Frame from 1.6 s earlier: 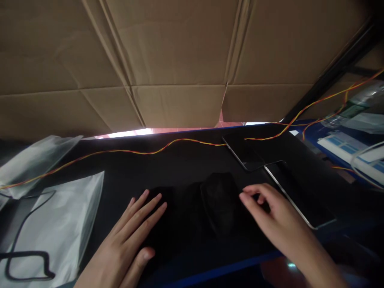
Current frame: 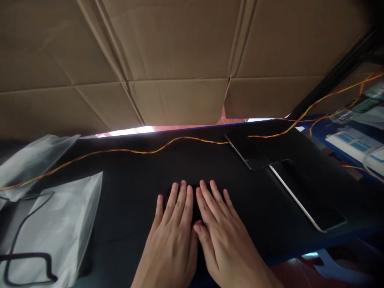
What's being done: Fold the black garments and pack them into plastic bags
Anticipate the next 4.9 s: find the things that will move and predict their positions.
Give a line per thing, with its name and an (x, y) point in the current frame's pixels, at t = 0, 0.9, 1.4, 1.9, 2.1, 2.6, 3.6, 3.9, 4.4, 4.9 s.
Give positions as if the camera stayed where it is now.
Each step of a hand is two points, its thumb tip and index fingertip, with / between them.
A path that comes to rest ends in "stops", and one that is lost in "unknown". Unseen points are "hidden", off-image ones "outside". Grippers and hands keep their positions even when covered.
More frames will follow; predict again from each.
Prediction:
black garment: (193, 218) (199, 230) (199, 230) (199, 230) (200, 248) (202, 246) (173, 245) (169, 251) (171, 243) (166, 242)
translucent plastic zip bag: (57, 232) (114, 233) (144, 234) (141, 232) (140, 231) (161, 228) (166, 236) stops
right hand: (196, 227)/(195, 191) (272, 223)/(256, 204) (183, 260)/(168, 255) (198, 272)/(190, 230) (205, 284)/(194, 249) (233, 257)/(207, 232) (171, 256)/(154, 217) (161, 240)/(147, 204) (185, 244)/(167, 212) (191, 244)/(186, 202)

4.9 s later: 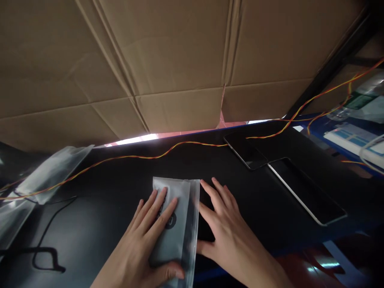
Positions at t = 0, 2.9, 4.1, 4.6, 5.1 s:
translucent plastic zip bag: (173, 232) (67, 228) (67, 228) hidden hidden
right hand: (196, 239)/(190, 200) (223, 214)/(213, 201) (210, 221)/(201, 195) stops

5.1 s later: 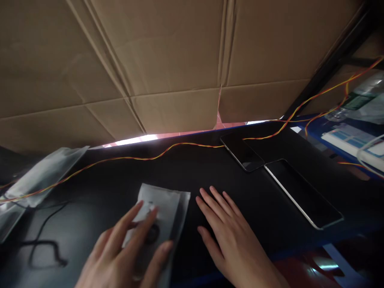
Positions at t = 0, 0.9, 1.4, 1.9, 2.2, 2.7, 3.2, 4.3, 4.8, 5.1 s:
black garment: hidden (174, 234) (168, 237) (170, 243) (177, 233) (221, 212) (192, 232) (193, 221) (191, 213) (192, 226)
translucent plastic zip bag: hidden (172, 236) (168, 237) (168, 244) (165, 241) (104, 240) (47, 239) stops
right hand: (203, 225)/(195, 200) (200, 195)/(202, 206) (206, 268)/(205, 272) (208, 228)/(201, 230) (195, 235)/(183, 223) (238, 211)/(236, 199) (200, 222)/(195, 217) (265, 210)/(252, 190) (223, 196)/(214, 186) (225, 221)/(214, 200)

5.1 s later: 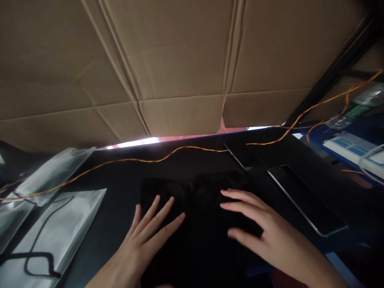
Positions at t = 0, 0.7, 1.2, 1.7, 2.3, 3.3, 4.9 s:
black garment: (198, 228) (192, 228) (194, 229) (188, 225) (195, 221) (199, 216) (186, 218)
left hand: (178, 272)/(180, 213) (150, 187)/(156, 176) (142, 267)/(151, 233) unknown
right hand: (231, 224)/(220, 203) (236, 177)/(229, 174) (246, 249)/(233, 223) (229, 215)/(222, 207) (222, 213)/(212, 206) (234, 192)/(233, 183) (194, 226)/(188, 222)

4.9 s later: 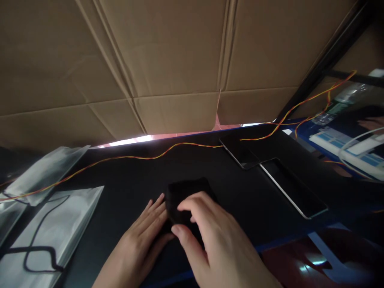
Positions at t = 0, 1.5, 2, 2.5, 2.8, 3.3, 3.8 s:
black garment: (186, 208) (189, 201) (191, 212) (221, 242) (189, 236) (180, 236) (183, 222)
translucent plastic zip bag: (57, 234) hidden hidden (144, 220) (153, 221) (162, 219) (154, 229)
right hand: (194, 213)/(188, 209) (180, 242)/(166, 231) (182, 253)/(174, 222) (240, 248)/(218, 234) (206, 233)/(183, 223) (164, 230)/(161, 213) (149, 255)/(151, 234)

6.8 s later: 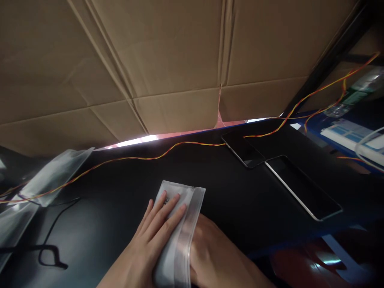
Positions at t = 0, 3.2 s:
translucent plastic zip bag: (173, 236) (75, 228)
left hand: outside/(182, 210) (180, 225)/(184, 197)
right hand: (169, 251)/(156, 221) (214, 212)/(208, 190)

